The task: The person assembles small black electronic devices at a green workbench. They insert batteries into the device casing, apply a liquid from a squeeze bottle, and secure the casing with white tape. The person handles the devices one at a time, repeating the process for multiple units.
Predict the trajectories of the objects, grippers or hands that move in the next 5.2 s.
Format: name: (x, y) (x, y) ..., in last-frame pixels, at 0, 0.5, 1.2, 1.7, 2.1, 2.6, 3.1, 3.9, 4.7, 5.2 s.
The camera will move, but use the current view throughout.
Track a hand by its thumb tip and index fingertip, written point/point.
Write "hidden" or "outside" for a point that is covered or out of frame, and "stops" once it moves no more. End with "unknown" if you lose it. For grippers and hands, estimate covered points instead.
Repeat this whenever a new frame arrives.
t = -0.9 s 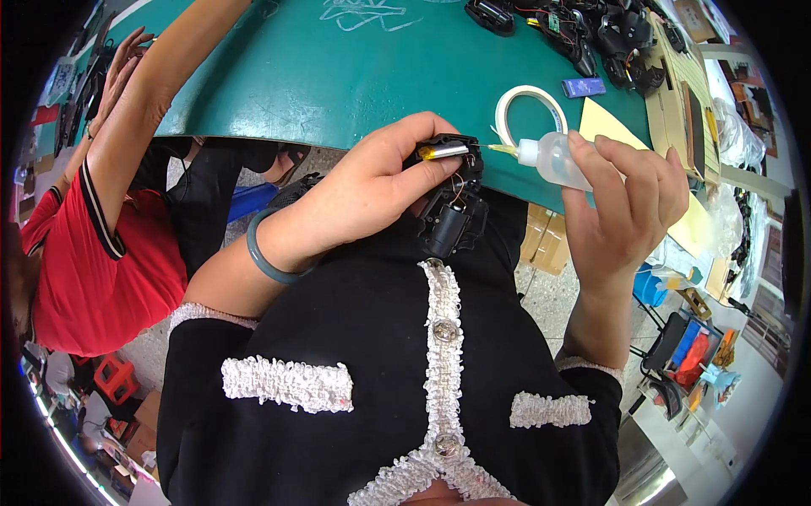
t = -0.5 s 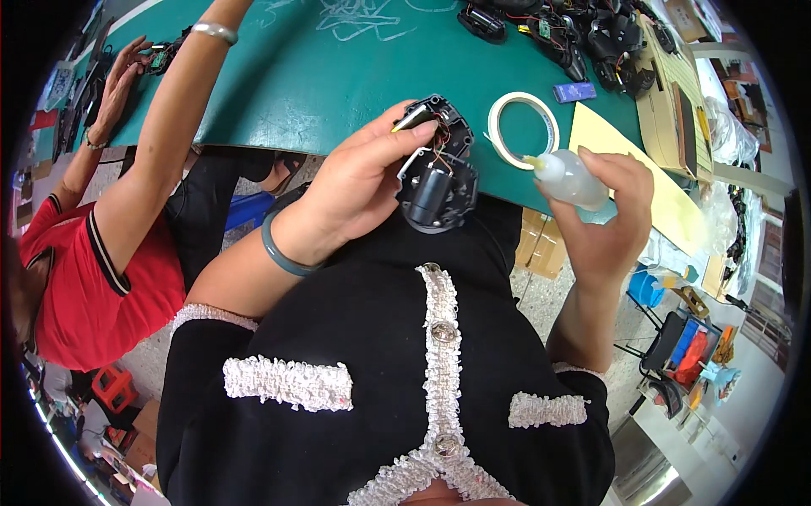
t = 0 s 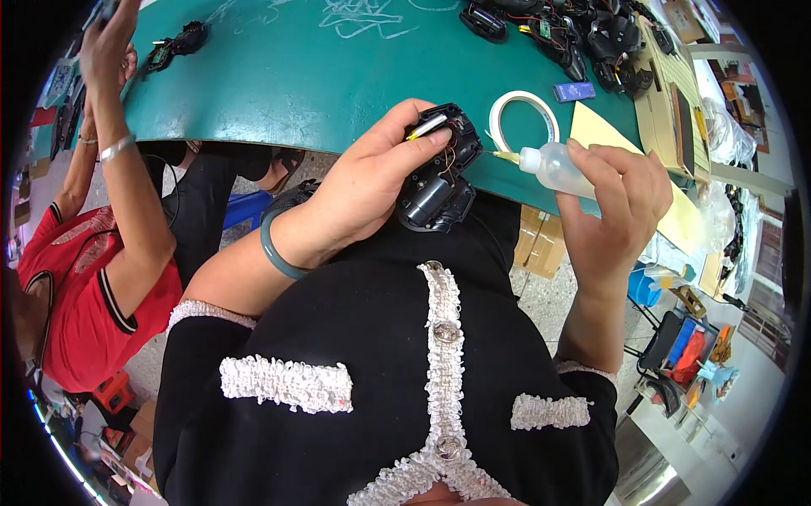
black two-part device casing: (438, 166) (440, 167) (436, 168) (444, 143) (466, 118) (469, 132) (474, 139) (450, 143) (480, 159) (486, 164)
clear squeeze bottle: (565, 170) (565, 166) (595, 162) (639, 168) stops
left hand: (444, 134)/(456, 120) (441, 135)/(455, 121) (435, 134)/(451, 124) (431, 106)/(454, 96) (435, 85)/(461, 74) (398, 84)/(475, 95) (414, 103)/(466, 82) (455, 157)/(455, 61) (464, 187)/(460, 72) (472, 177)/(473, 79)
right hand: (567, 171)/(571, 149) (580, 175)/(575, 148) (587, 168)/(606, 137) (628, 183)/(654, 188) (443, 182)/(501, 137) (465, 187)/(511, 118) (479, 202)/(522, 139) (432, 241)/(485, 148) (487, 225)/(528, 164) (481, 224)/(530, 180)

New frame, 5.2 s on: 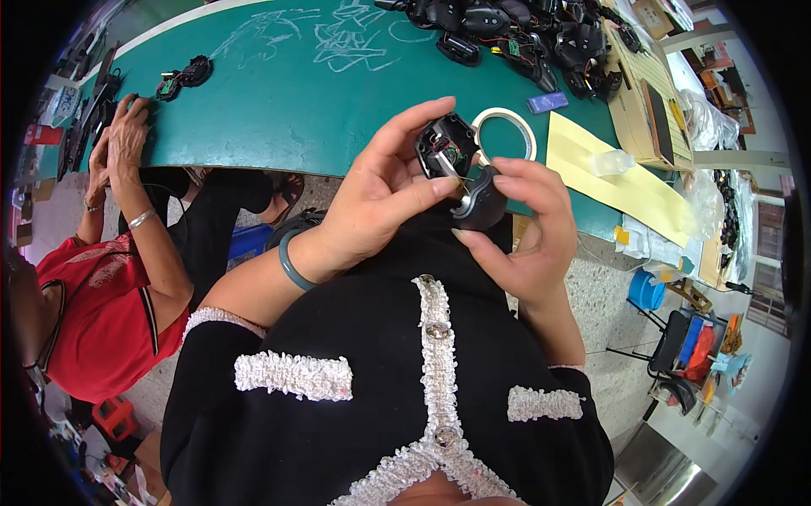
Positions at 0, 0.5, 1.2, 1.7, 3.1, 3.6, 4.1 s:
black two-part device casing: (461, 172) (471, 191) (474, 183) (469, 187) (467, 186) (448, 174) (455, 169)
left hand: (449, 184)/(445, 100) (447, 219)/(474, 141) (456, 219)/(469, 127) (451, 225)/(464, 142) (454, 214)/(467, 149) (438, 181)/(455, 147) (445, 180)/(448, 137)
right hand: (463, 228)/(499, 180) (472, 230)/(507, 172) (464, 225)/(507, 167) (462, 229)/(495, 170) (450, 224)/(489, 171) (457, 197)/(473, 160) (460, 194)/(477, 154)

